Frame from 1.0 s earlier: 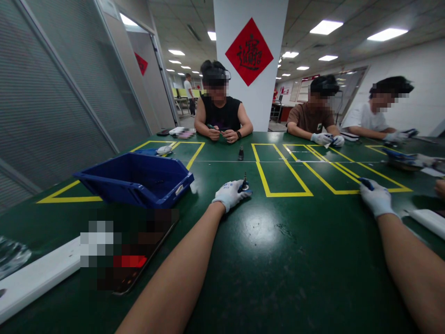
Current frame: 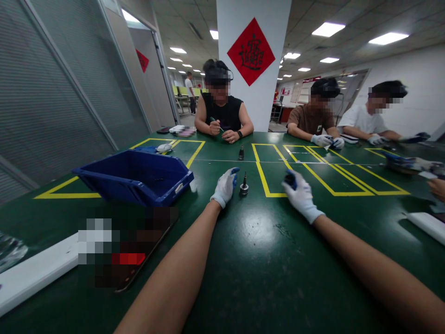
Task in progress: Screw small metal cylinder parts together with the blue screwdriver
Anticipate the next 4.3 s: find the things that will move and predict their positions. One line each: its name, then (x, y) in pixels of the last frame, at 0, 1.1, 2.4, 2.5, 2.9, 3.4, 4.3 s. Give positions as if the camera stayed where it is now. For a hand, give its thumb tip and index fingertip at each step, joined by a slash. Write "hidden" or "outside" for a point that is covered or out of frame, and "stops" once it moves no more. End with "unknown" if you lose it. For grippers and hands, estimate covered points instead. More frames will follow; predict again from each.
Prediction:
metal cylinder with shaft: (244, 188) (242, 189) (243, 186) (243, 186) (248, 184) (246, 183) (239, 154)
black housing part: (290, 180) (245, 182) (249, 184) (251, 184) (252, 181) (247, 180) (238, 151)
right hand: (290, 181)/(295, 169) (247, 191)/(243, 181) (248, 190)/(248, 181) (249, 188)/(250, 178) (257, 180)/(254, 177) (245, 185)/(248, 180) (235, 157)/(238, 154)

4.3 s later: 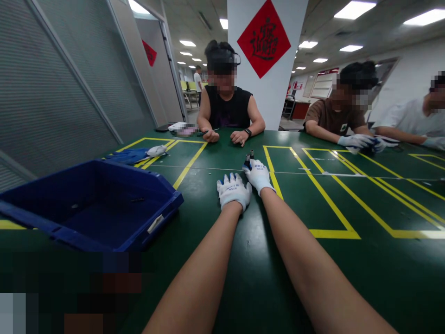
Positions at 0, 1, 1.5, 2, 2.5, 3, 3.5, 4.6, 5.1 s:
metal cylinder with shaft: (249, 164) (253, 154) (253, 153) (253, 153) (247, 161) stops
black housing part: (249, 161) (252, 150) (262, 158) (252, 150) (247, 159) stops
metal cylinder with shaft: hidden hidden hidden (388, 229) (388, 229) (388, 229) (388, 229) (345, 225) (289, 238)
left hand: (250, 183)/(238, 175) (255, 186)/(246, 177) (256, 187)/(247, 178) (256, 187)/(247, 179) (256, 186)/(247, 179) (255, 189)/(247, 179) (257, 220)/(262, 214) unknown
right hand: (244, 167)/(248, 163) (247, 154)/(251, 146) (266, 147)/(264, 147) (245, 149)/(247, 148) (244, 164)/(248, 161) (262, 162)/(264, 158) (247, 225)/(248, 193) (343, 229)/(338, 227) (281, 259)/(277, 243)

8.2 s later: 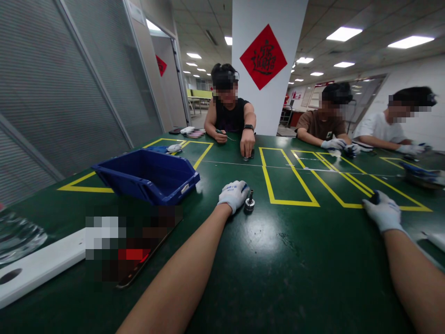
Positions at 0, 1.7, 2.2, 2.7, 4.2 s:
black housing part: hidden hidden (348, 187) (252, 190) hidden
left hand: (248, 189)/(246, 188) (248, 189)/(246, 188) (249, 189)/(246, 188) (239, 173)/(240, 172) (246, 182)/(251, 181)

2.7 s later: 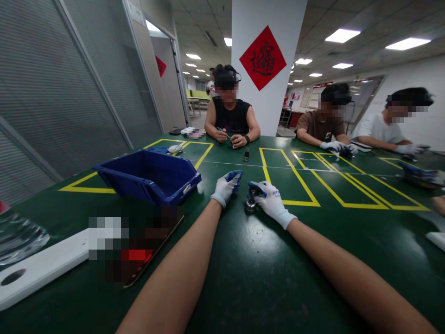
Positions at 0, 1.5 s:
left hand: (241, 174)/(242, 172) (248, 182)/(253, 181)

